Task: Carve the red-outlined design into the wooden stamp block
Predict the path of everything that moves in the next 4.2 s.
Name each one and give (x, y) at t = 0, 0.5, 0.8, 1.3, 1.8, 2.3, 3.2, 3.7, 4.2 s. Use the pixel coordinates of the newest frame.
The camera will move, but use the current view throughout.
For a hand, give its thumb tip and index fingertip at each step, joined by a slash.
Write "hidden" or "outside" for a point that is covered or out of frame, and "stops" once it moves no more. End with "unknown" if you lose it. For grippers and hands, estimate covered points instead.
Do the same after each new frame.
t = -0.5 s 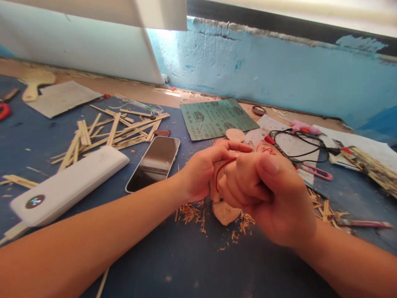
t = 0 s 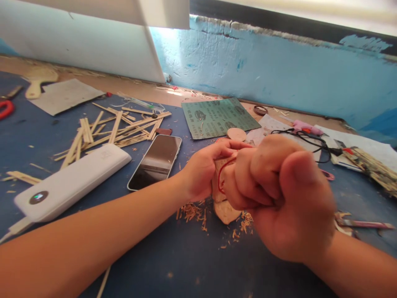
left hand: (238, 151)/(252, 150) (237, 148)/(250, 152) (238, 151)/(250, 152) (239, 152)/(254, 155) (237, 154)/(255, 156) (238, 155)/(257, 159) (240, 160)/(259, 159) stops
right hand: (281, 150)/(273, 207) (247, 163)/(243, 200) (251, 158)/(246, 202) (251, 156)/(249, 204) (242, 163)/(248, 213) (263, 171)/(249, 215) (250, 179)/(248, 219) (262, 174)/(253, 219) (237, 173)/(252, 221)

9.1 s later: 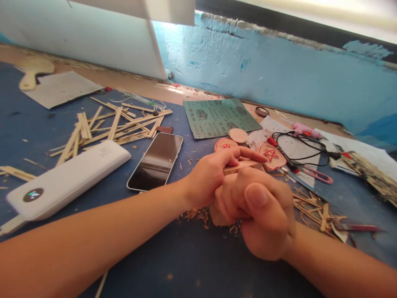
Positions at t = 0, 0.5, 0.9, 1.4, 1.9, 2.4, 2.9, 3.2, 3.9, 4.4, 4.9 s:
wooden stamp block with red circular design: (230, 172) (228, 183) (230, 174) (228, 178) (228, 181) (228, 182) (229, 176) (231, 175) (231, 176) (231, 182) (229, 182)
left hand: (245, 165)/(264, 163) (244, 157)/(265, 162) (244, 162)/(264, 163) (243, 156)/(264, 163) (243, 155)/(263, 162) (244, 156)/(264, 164) (245, 162)/(265, 164) (247, 166)/(267, 166) (247, 164)/(266, 166) (248, 161)/(266, 166) (245, 158)/(264, 164)

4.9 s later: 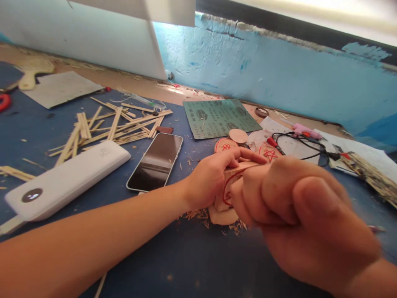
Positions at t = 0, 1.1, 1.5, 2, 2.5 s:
right hand: (269, 185)/(262, 229) (275, 181)/(261, 228) (275, 178)/(273, 226) (285, 186)/(266, 233) (216, 191)/(229, 209)

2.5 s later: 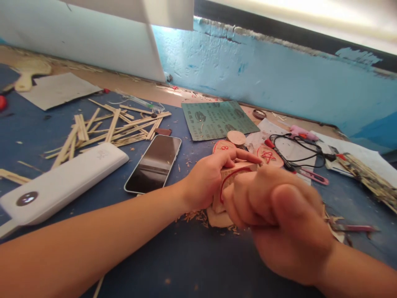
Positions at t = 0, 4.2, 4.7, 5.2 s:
wooden stamp block with red circular design: (226, 182) (234, 195) stops
left hand: (242, 162)/(259, 163) (248, 187)/(269, 192) (249, 184)/(269, 189) (257, 195)/(276, 204)

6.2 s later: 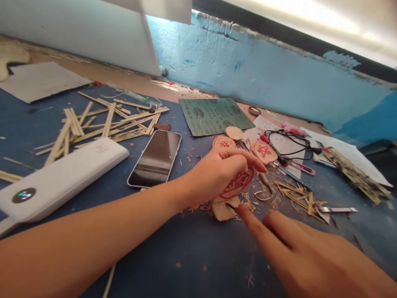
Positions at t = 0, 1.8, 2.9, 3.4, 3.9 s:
left hand: (249, 171)/(267, 175) (248, 165)/(263, 168) (249, 165)/(260, 169) (257, 190)/(275, 194) (256, 179)/(272, 187)
right hand: (279, 243)/(242, 216) (288, 235)/(245, 210) unknown

